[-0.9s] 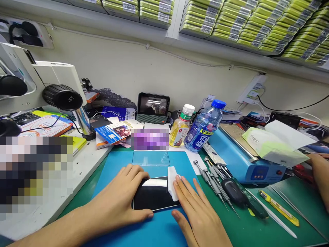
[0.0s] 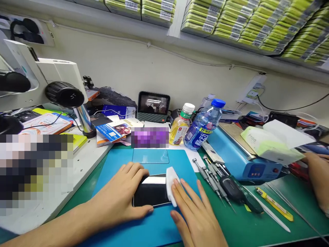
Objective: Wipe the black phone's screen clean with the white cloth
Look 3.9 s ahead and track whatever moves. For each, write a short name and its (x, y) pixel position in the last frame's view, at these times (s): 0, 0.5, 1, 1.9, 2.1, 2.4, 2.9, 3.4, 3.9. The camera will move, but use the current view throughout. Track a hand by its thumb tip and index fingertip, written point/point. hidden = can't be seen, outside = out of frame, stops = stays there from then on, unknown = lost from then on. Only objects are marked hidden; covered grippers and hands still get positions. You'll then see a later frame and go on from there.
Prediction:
white cleaning cloth: (172, 185) (164, 193) (158, 194) (135, 202) (130, 198) (131, 209) (144, 200) (165, 199) (174, 196)
left hand: (146, 205)/(148, 181) (147, 204)/(148, 180) (150, 202)/(148, 179) (137, 168)/(137, 176) (137, 169)/(137, 176) (138, 168)/(137, 176) (140, 170)/(139, 176) (148, 187)/(150, 177) (147, 205)/(152, 175)
right hand: (167, 212)/(168, 185) (157, 226)/(162, 192) (148, 231)/(154, 196) (130, 225)/(132, 196) (117, 222)/(127, 189) (136, 225)/(132, 201) (137, 241)/(143, 198) (166, 217)/(164, 193) (179, 201)/(174, 188)

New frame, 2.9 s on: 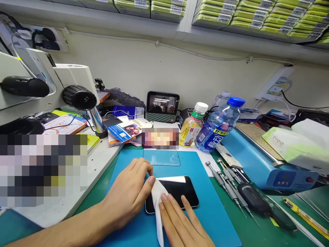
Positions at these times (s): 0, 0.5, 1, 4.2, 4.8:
white cleaning cloth: (158, 204) (180, 206) (190, 203) (192, 198) (196, 211)
left hand: (153, 174)/(152, 179) (162, 192)/(163, 180) (161, 210)/(165, 178) (159, 209)/(165, 182) (160, 207)/(166, 180)
right hand: outside/(157, 202) (182, 225)/(179, 198) (196, 210)/(190, 194) (190, 216)/(190, 192) (197, 215)/(191, 198)

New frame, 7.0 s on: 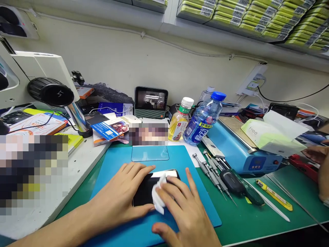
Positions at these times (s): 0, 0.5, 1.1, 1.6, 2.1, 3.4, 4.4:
white cleaning cloth: (159, 193) (155, 199) (144, 203) (128, 210) (137, 210) (158, 189) (172, 184)
left hand: (150, 201)/(157, 170) (143, 190)/(157, 168) (135, 175)/(149, 167) (134, 173)/(145, 170) (135, 171)/(141, 175) (132, 171)/(135, 176) (137, 171)/(137, 176)
right hand: (151, 230)/(156, 193) (147, 219)/(151, 193) (139, 204)/(139, 189) (123, 233)/(127, 188) (133, 220)/(133, 198) (165, 200)/(160, 186) (179, 194)/(173, 177)

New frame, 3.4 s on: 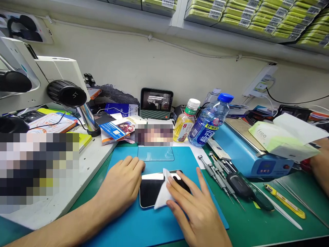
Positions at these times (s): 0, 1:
white cleaning cloth: (164, 189) (178, 185)
right hand: (171, 201)/(166, 187) (185, 196)/(179, 179)

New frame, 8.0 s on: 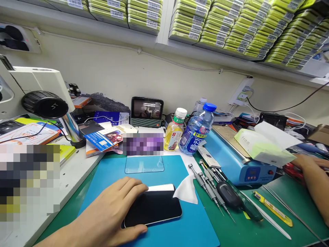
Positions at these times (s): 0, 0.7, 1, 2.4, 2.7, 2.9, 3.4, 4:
white cleaning cloth: (187, 190) (186, 192) (186, 193) (168, 194) (171, 209) (168, 200) (165, 207) (160, 212)
left hand: (140, 220)/(149, 191) (140, 202)/(145, 185) (140, 201)/(146, 187) (140, 201)/(146, 186) (140, 200)/(143, 187) (139, 201)/(141, 190) stops

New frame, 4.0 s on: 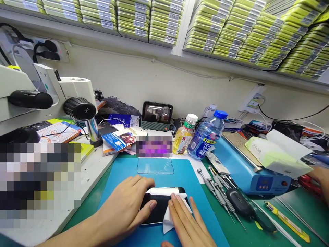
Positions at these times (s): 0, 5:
white cleaning cloth: (171, 213) (149, 212)
left hand: (154, 199)/(154, 190) (145, 186)/(152, 181)
right hand: (164, 235)/(167, 203) (143, 237)/(144, 205)

